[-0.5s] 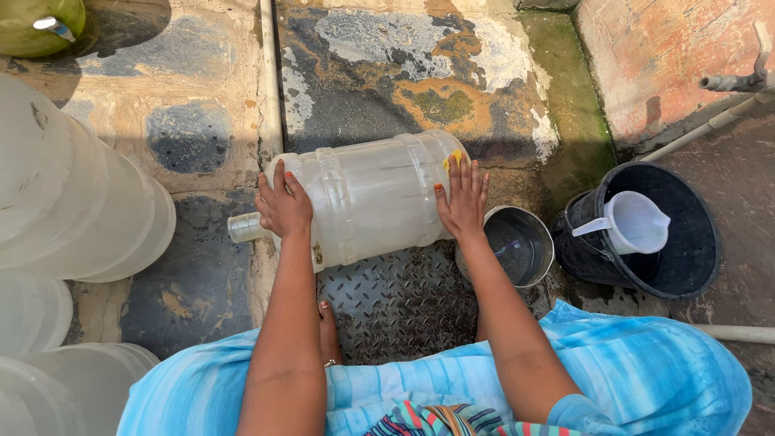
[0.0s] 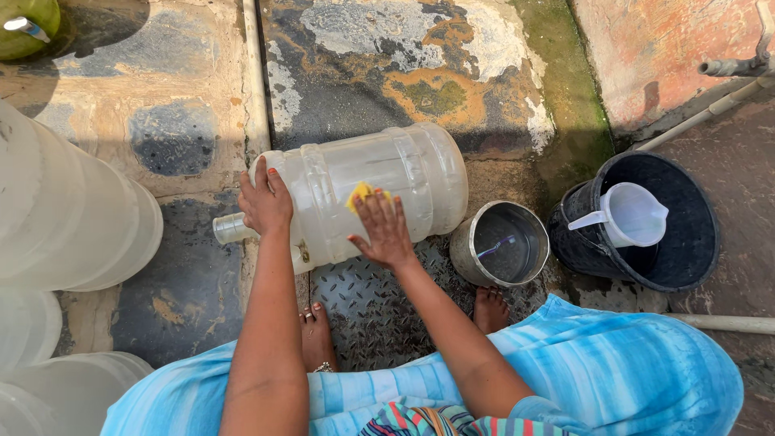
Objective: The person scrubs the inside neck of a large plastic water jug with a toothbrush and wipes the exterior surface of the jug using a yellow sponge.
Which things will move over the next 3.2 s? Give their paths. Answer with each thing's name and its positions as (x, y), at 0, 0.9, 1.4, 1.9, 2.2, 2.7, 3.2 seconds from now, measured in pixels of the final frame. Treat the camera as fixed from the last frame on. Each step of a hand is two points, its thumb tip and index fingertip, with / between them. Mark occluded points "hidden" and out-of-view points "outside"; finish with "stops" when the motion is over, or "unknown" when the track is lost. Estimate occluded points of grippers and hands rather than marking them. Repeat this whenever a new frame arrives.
yellow sponge: (366, 199) (375, 169) (442, 154) (423, 183) (416, 182) (402, 180) (394, 178)
left hand: (273, 176)/(262, 163) (296, 179)/(262, 174) (295, 175)/(263, 172) (289, 174)/(262, 169) (260, 183)/(239, 173) (294, 183)/(272, 175) (294, 182)/(274, 175)
right hand: (356, 233)/(366, 196) (341, 190)/(358, 160) (410, 172)/(433, 143) (395, 214)/(418, 178) (446, 176)/(455, 177) (411, 170)/(405, 152) (366, 200)/(376, 169)

